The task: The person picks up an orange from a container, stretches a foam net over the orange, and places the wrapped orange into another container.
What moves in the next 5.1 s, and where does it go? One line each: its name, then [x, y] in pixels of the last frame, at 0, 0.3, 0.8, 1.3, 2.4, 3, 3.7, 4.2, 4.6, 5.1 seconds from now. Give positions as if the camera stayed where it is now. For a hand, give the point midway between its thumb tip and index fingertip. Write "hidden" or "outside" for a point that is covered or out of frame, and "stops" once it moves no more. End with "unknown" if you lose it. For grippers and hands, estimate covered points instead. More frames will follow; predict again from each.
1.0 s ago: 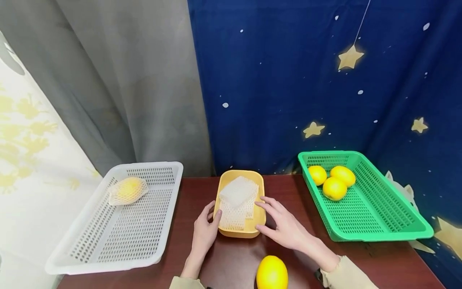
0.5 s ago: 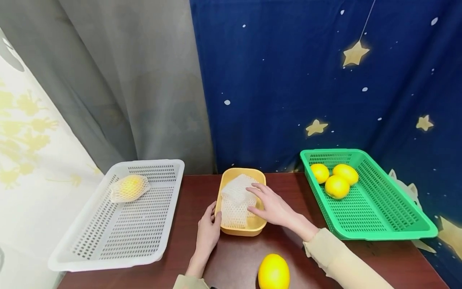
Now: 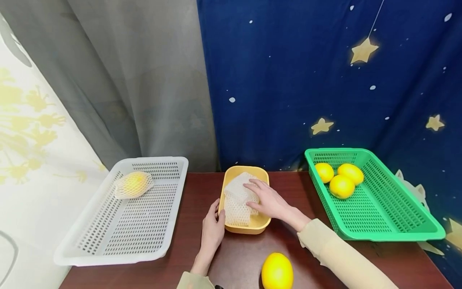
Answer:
white foam net sleeve: [242, 188] [242, 188] [242, 188] [248, 175] [272, 201] [264, 201] [275, 210] [275, 228] [266, 235] [262, 224]
left hand: [217, 205] [218, 205] [218, 205] [210, 197] [252, 212] [243, 209] [251, 216] [258, 223] [256, 224] [246, 214]
right hand: [241, 195] [239, 196] [241, 196] [255, 174] [283, 204] [274, 211] unknown

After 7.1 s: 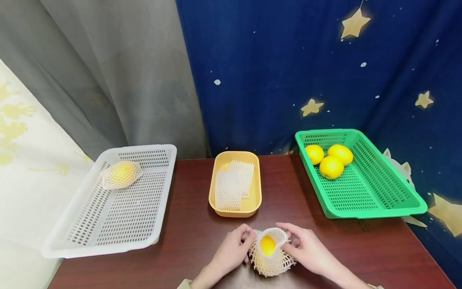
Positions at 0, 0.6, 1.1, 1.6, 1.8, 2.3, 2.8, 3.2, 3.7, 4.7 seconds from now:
white foam net sleeve: [270, 251] [270, 250] [272, 231] [270, 206] [263, 183] [251, 176] [251, 175] [250, 178] [243, 177] [247, 180]
orange: [269, 254] [270, 255] [271, 248] [265, 226] [260, 207] [249, 197] [247, 198] [247, 198] [237, 190] [248, 192]
left hand: [253, 237] [254, 250] [256, 241] [250, 217] [244, 202] [243, 196] [242, 195] [243, 196] [235, 190] [232, 191]
right hand: [275, 236] [274, 247] [271, 251] [262, 229] [260, 209] [251, 199] [258, 190] [257, 191] [247, 200] [244, 195]

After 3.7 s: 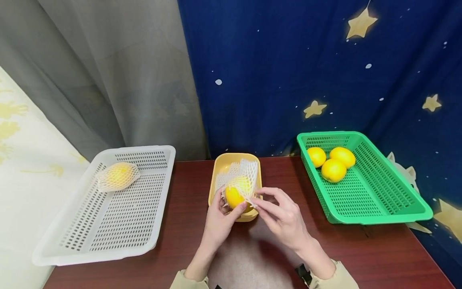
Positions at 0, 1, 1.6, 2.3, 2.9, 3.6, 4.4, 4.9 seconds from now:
white foam net sleeve: [245, 181] [249, 184] [250, 185] [247, 195] [247, 193] [245, 190] [242, 192] [237, 194]
orange: [239, 194] [250, 197] [254, 196] [248, 197] [247, 192] [245, 189] [241, 191] [236, 194]
right hand: [249, 205] [246, 200] [250, 197] [248, 200] [249, 200] [254, 194] [250, 194] [244, 199]

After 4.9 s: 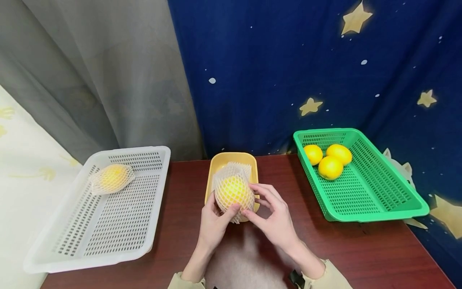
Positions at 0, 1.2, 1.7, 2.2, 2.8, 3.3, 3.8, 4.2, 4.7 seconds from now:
white foam net sleeve: [234, 194] [76, 216] [93, 191] [132, 174] [147, 179] [148, 182] [147, 184] [146, 188] [146, 188]
orange: [233, 194] [74, 220] [91, 193] [131, 172] [147, 177] [148, 179] [147, 182] [147, 188] [147, 188]
left hand: [230, 194] [70, 220] [89, 192] [127, 179] [142, 182] [141, 179] [140, 175] [138, 161] [164, 152]
right hand: [241, 199] [149, 226] [142, 225] [142, 225] [142, 227] [143, 226] [145, 227] [162, 217] [210, 195]

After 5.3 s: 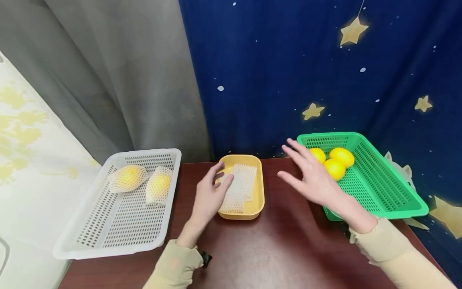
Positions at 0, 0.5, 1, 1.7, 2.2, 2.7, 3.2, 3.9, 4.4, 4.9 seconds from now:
orange: [334, 169] [334, 169] [332, 170] [332, 171] [333, 173] [330, 168] [313, 208] [292, 262] [275, 272] [270, 268]
left hand: [224, 169] [265, 174] [296, 183] [319, 193] [318, 193] [316, 189] [313, 189] [316, 186] [314, 186] [297, 175]
right hand: [278, 160] [314, 147] [324, 164] [324, 171] [326, 172] [323, 169] [306, 211] [282, 267] [265, 275] [257, 275]

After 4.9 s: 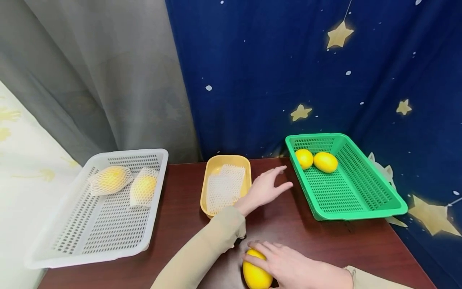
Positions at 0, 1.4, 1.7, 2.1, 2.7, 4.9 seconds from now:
white foam net sleeve: [219, 194] [219, 194] [219, 194] [220, 194] [219, 185] [250, 204]
left hand: [285, 175] [200, 199] [201, 199] [201, 200] [195, 196] [232, 209]
right hand: [245, 277] [227, 205] [222, 201] [222, 204] [221, 186] [245, 209]

